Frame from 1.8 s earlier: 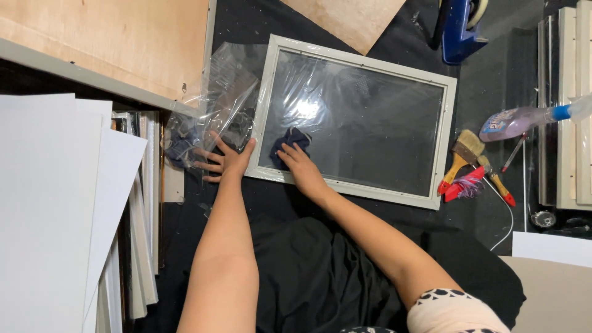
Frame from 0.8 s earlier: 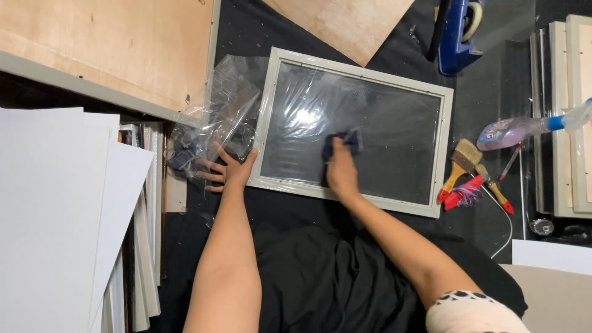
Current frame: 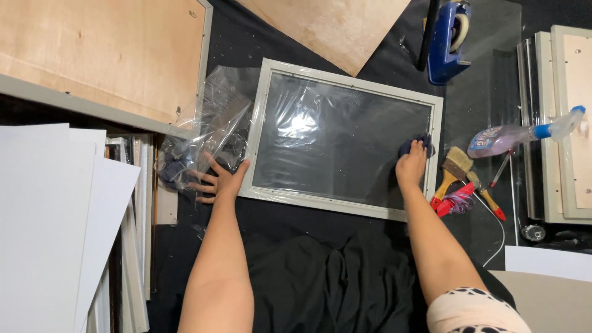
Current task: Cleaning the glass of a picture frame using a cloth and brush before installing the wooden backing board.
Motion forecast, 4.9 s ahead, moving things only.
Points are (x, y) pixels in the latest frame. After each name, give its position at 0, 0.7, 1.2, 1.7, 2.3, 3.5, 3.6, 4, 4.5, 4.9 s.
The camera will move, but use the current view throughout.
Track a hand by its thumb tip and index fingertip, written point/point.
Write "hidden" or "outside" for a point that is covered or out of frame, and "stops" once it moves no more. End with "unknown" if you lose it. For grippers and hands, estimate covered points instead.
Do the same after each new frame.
dark blue cloth: (416, 147) (298, 116) (425, 121) (291, 92) (295, 115) (295, 115) (296, 113) (273, 93) (272, 89) (265, 122)
left hand: (245, 156)/(202, 153) (244, 157)/(201, 153) (244, 159)/(201, 155) (249, 156)/(206, 153) (238, 159)/(203, 156) (265, 158)/(259, 143) (291, 139)/(293, 124) (288, 101)/(280, 83) (288, 102)/(273, 83) (268, 142)/(266, 119)
right hand: (408, 154)/(413, 139) (299, 133)/(290, 114) (418, 128)/(424, 113) (286, 110)/(283, 89) (420, 208)/(419, 194) (410, 186)/(430, 177) (410, 186)/(430, 178) (410, 186)/(431, 178) stops

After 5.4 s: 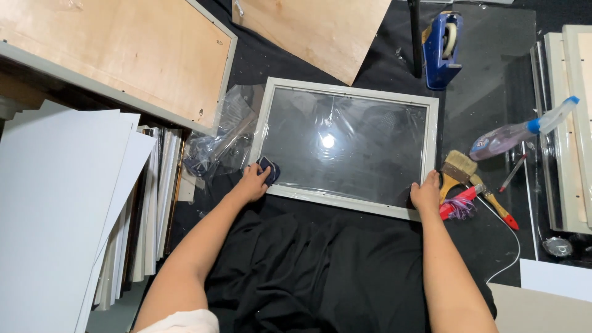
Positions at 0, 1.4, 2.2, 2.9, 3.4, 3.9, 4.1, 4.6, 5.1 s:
dark blue cloth: (266, 171) (294, 92) (282, 178) (303, 126) (313, 94) (313, 131) (311, 157) (318, 172) (339, 110)
left hand: (265, 185)/(270, 168) (294, 101)/(301, 90) (284, 185)/(290, 185) (304, 135)/(312, 124) (319, 97)/(321, 94) (314, 142)/(322, 134) (312, 168)/(321, 160) (315, 180)/(327, 173) (341, 117)/(348, 108)

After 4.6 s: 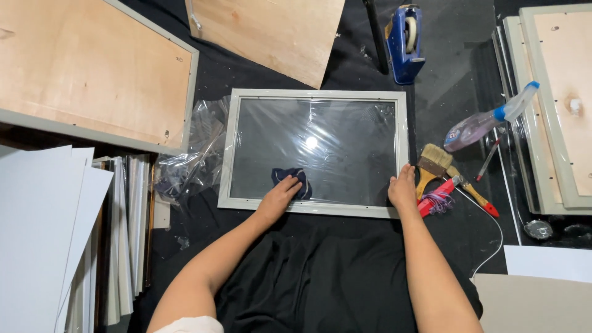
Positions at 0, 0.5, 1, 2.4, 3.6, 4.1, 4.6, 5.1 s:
dark blue cloth: (291, 182) (308, 115) (309, 107) (333, 126) (349, 186) (352, 178) (365, 121) (371, 111)
left hand: (290, 191)/(302, 182) (311, 121)/(317, 111) (314, 113)/(319, 103) (334, 135)/(344, 125) (346, 200)/(360, 188) (350, 190)/(363, 179) (368, 130)/(376, 119) (381, 118)/(388, 107)

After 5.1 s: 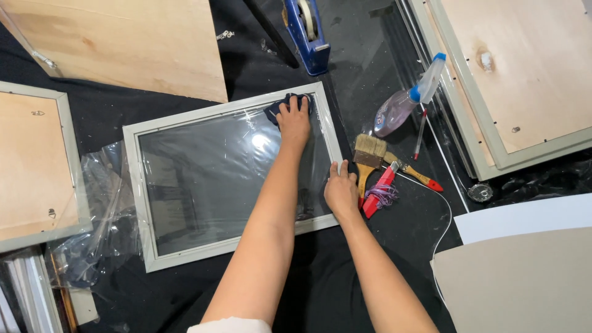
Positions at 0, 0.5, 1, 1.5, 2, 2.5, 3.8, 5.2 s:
dark blue cloth: (289, 108) (299, 122) (310, 176) (319, 207) (301, 128) (300, 111) (275, 156) (263, 231)
left hand: (302, 114)/(305, 99) (308, 136)/(318, 123) (317, 191)/(330, 177) (321, 222)/(334, 214) (305, 140)/(314, 125) (306, 128)/(314, 109) (271, 173)/(287, 155) (256, 247)/(273, 233)

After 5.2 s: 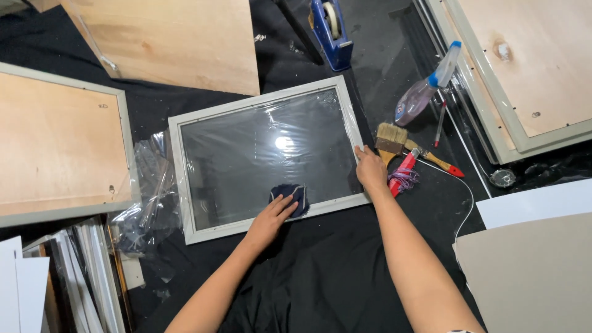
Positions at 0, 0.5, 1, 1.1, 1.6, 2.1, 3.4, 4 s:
dark blue cloth: (289, 200) (258, 126) (253, 112) (253, 120) (258, 204) (246, 171) (236, 219) (232, 174)
left hand: (282, 214)/(298, 202) (257, 141)/(264, 123) (257, 124)/(261, 109) (255, 136)/(261, 120) (254, 220)/(266, 206) (241, 185)/(253, 168) (228, 236)/(246, 220) (227, 188)/(238, 170)

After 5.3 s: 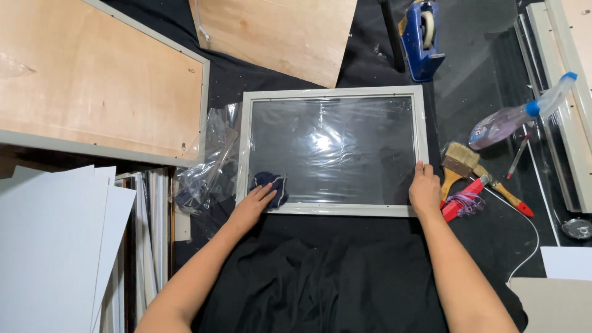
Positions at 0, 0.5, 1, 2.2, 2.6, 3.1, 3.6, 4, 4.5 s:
dark blue cloth: (268, 189) (266, 124) (267, 105) (283, 182) (337, 186) (342, 189) (299, 169) (303, 173) (265, 177)
left hand: (258, 204)/(275, 189) (265, 139)/(269, 121) (269, 121)/(265, 104) (290, 190)/(288, 174) (343, 199)/(346, 183) (269, 196)/(257, 188) (255, 190)/(246, 177) (252, 200)/(246, 177) (255, 202)/(249, 174)
right hand: (421, 179)/(419, 163) (419, 177)/(419, 162) (420, 177)/(421, 163) (421, 182)/(421, 166) (423, 185)/(419, 165) (342, 199)/(335, 186) (289, 174)/(288, 170) (313, 182)/(308, 178) (269, 191)/(261, 178)

